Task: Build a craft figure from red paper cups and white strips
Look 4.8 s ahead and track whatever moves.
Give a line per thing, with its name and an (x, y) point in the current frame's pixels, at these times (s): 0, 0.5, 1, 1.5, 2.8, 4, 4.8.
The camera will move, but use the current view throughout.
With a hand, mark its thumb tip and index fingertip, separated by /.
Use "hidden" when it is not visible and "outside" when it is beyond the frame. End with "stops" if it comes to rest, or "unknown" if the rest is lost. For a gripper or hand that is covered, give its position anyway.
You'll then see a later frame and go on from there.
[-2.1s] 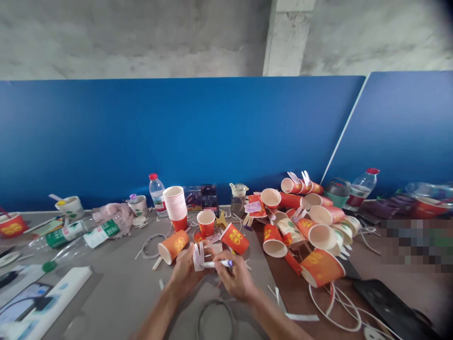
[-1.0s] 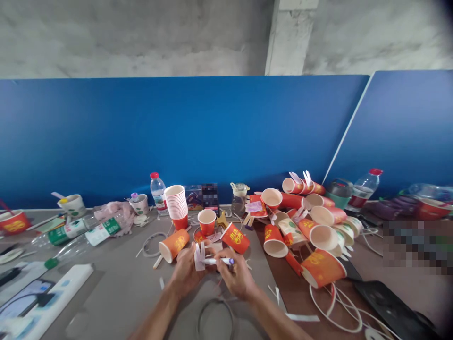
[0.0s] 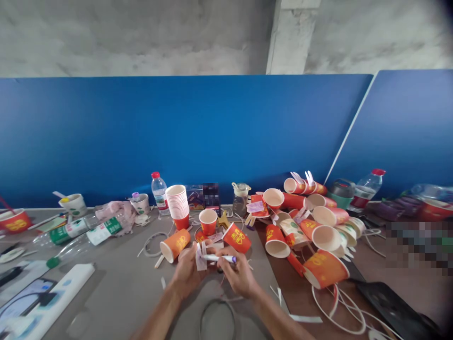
white marker with blue end: (221, 259) (220, 261) (218, 260) (218, 259) (246, 226) (243, 231) (242, 241)
red paper cup with gold print: (237, 238) (237, 238) (237, 238) (237, 238) (235, 237) (208, 245) (202, 241)
left hand: (202, 237)/(208, 242) (204, 239)/(210, 244) (205, 238)/(210, 243) (204, 237)/(210, 243) (205, 242)/(204, 240) (209, 251)/(204, 250) (198, 243)/(198, 242)
right hand: (211, 255)/(216, 264) (212, 255)/(217, 265) (211, 255)/(217, 265) (215, 252)/(218, 261) (236, 241)/(237, 230) (236, 243)/(234, 241) (224, 249)/(216, 244)

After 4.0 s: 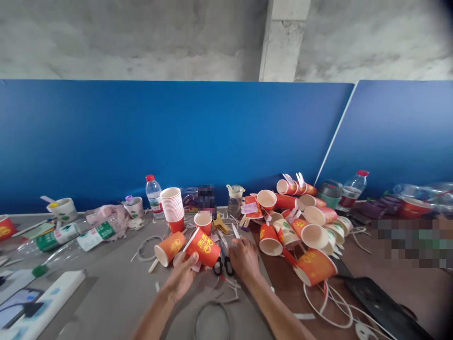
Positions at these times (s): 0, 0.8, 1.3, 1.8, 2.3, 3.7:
white paper cutout with marked ears: (196, 267) (195, 264) (198, 264) (195, 256) (193, 249) (185, 240)
red paper cup with gold print: (202, 248) (196, 245) (198, 246) (207, 252) (215, 245) (211, 249)
left hand: (203, 254)/(198, 254) (193, 246)/(192, 246) (193, 247)/(190, 244) (206, 258)/(198, 250) (195, 246)/(191, 231) (192, 240)/(186, 243)
right hand: (231, 246)/(229, 243) (218, 252)/(211, 247) (220, 245)/(215, 248) (207, 268)/(212, 237) (214, 253)/(217, 234) (209, 258)/(213, 239)

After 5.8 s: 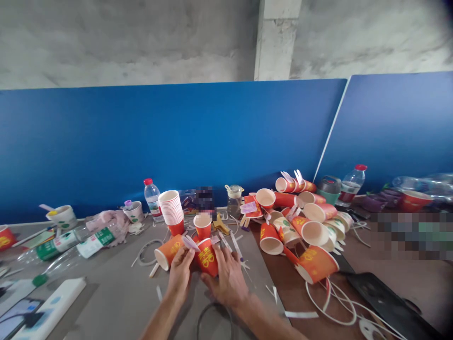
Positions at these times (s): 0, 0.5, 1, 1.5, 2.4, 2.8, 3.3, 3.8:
white paper cutout with marked ears: hidden (185, 239) (210, 250) (223, 243) (219, 239) stops
red paper cup with gold print: (207, 258) (199, 293) (199, 293) (199, 293) (225, 269) stops
right hand: (203, 273)/(206, 247) (229, 247)/(224, 243) (210, 259)/(212, 266) (229, 250)/(228, 253) (223, 243)/(222, 251) (224, 247)/(219, 251) (224, 248)/(218, 251) (224, 241)/(221, 249)

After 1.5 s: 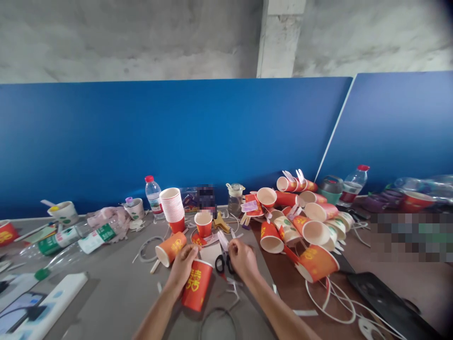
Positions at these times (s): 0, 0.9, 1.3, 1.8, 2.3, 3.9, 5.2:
white marker with blue end: (234, 235) (234, 235) (234, 235) (234, 235) (234, 235) (234, 235) (220, 251)
red paper cup with gold print: (197, 285) (226, 266) (224, 267) (224, 266) (226, 264) (211, 276) (206, 276)
left hand: (203, 242)/(197, 253) (203, 259)/(204, 243) (199, 259)/(204, 254) (203, 261)/(207, 248) (200, 262)/(206, 259) (192, 239)/(188, 243) (198, 249)/(190, 238)
right hand: (229, 248)/(228, 250) (224, 240)/(223, 248) (225, 245)/(219, 248) (224, 245)/(219, 248) (224, 239)/(221, 246) (213, 259)/(205, 250) (220, 261)/(208, 249)

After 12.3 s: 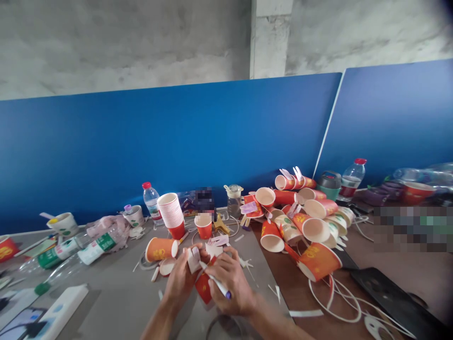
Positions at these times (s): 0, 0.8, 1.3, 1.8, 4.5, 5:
left hand: (193, 244)/(197, 247) (191, 244)/(194, 244) (190, 243)/(194, 244) (186, 239)/(189, 241) unknown

